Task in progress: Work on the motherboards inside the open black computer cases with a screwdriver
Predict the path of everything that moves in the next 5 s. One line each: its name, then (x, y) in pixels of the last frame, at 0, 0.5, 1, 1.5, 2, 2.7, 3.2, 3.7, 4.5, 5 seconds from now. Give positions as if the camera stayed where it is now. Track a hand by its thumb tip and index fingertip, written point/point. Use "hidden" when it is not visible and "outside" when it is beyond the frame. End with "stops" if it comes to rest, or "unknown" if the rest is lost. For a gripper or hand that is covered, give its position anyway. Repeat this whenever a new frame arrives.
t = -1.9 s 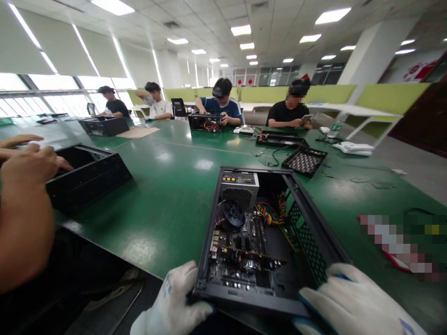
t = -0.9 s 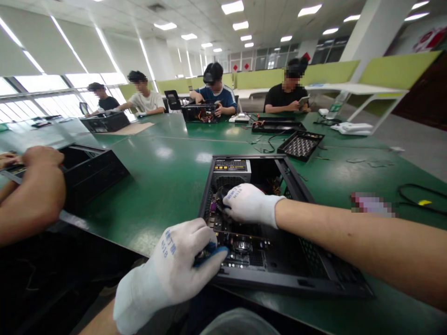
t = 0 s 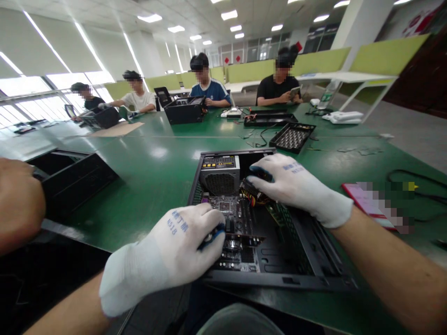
black computer case with dark motherboard: (255, 223) (255, 223) (255, 223) (255, 223) (255, 223) (245, 219) (230, 206) (117, 202) (57, 181) (57, 181)
dark round CPU cooler fan: (256, 181) (260, 186) (255, 186) (253, 185) (252, 184) (251, 188) (251, 188) hidden hidden hidden
left hand: (221, 232)/(221, 230) (226, 213)/(232, 202) (227, 211)/(230, 198) (229, 212)/(228, 202) (226, 214)/(227, 203) (238, 208)/(240, 194) (195, 220)/(197, 224) (155, 212)/(154, 197) (138, 182)/(133, 177) (209, 189)/(207, 185)
right hand: (250, 179)/(253, 171) (268, 174)/(268, 173) (272, 174)/(270, 175) (272, 174)/(270, 176) (271, 174)/(270, 175) (284, 172)/(285, 158) (278, 185)/(275, 174) unknown

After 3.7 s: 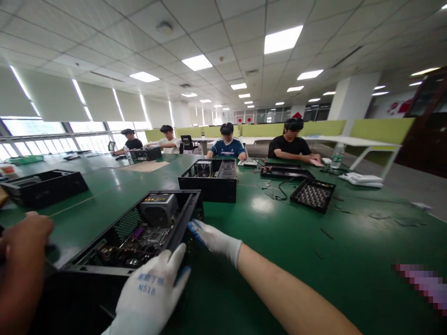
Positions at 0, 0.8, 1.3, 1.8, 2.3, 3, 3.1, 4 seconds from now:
black computer case with dark motherboard: (140, 247) (94, 215) stops
large black computer case with drive bays and red card: (209, 179) (209, 179) (209, 179) (207, 182) (209, 194) (236, 234) (241, 245) (279, 301)
black CPU cooler fan: hidden hidden hidden hidden hidden (221, 220) (221, 220) (247, 253)
left hand: (184, 269)/(183, 249) (168, 227)/(163, 221) (232, 244)/(228, 238) (232, 244)/(228, 242) (227, 240)/(224, 236) (228, 247)/(226, 245) (239, 271)/(232, 283) (249, 275)/(242, 252)

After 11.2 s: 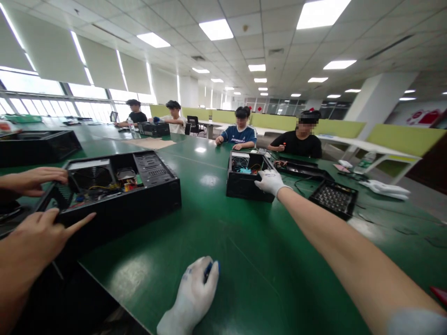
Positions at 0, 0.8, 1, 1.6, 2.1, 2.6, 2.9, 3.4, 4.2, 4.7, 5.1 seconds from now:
compact black computer case with green motherboard: (250, 175) (289, 256) (309, 288) outside outside outside outside outside outside outside outside
light blue CPU cooler fan: (244, 171) (244, 171) (244, 171) (244, 171) (264, 256) (266, 256) (266, 258) (273, 247) (292, 234) (296, 237) (292, 237)
left hand: (216, 262)/(215, 270) (214, 261)/(209, 278) (239, 273)/(228, 288) (278, 322)/(259, 329) (275, 320)/(257, 328) (275, 320)/(257, 329) (275, 320)/(258, 329) (272, 318)/(257, 329) (277, 319)/(257, 327) (288, 315)/(274, 308) (310, 301)/(306, 281)
right hand: (256, 181)/(259, 176) (329, 319)/(324, 305) outside outside/(348, 318) (321, 303)/(318, 305) (316, 306)/(310, 298) (318, 302)/(313, 307) (320, 295)/(312, 297) (332, 265)/(331, 265) (355, 267)/(347, 255) (366, 269)/(354, 259)

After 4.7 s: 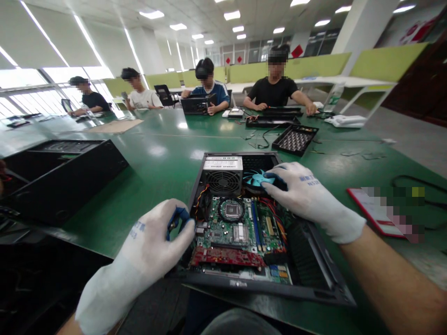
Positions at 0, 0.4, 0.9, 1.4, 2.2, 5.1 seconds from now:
light blue CPU cooler fan: (259, 180) (265, 181) (270, 181) (269, 180) (270, 181) hidden
left hand: (194, 220)/(188, 220) (236, 214)/(240, 204) (231, 216)/(239, 203) (233, 209)/(240, 201) (232, 215)/(235, 203) (220, 232)/(223, 229)
right hand: (263, 182)/(266, 177) (268, 181)/(269, 178) (271, 181)/(271, 179) stops

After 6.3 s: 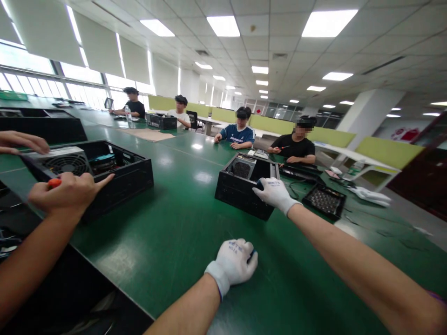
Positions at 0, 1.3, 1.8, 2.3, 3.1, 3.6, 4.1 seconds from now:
black computer case with blue-hub fan: (247, 184) outside (307, 328) (308, 324) (306, 323) stops
left hand: (256, 254)/(249, 255) (338, 315)/(322, 305) (283, 282)/(287, 268) (285, 278)/(285, 266) (280, 280)/(278, 269) (281, 281)/(276, 268) (284, 283)/(277, 267)
right hand: (254, 189)/(260, 187) outside (411, 301)/(391, 290) (406, 309)/(384, 300) (402, 309)/(380, 299) stops

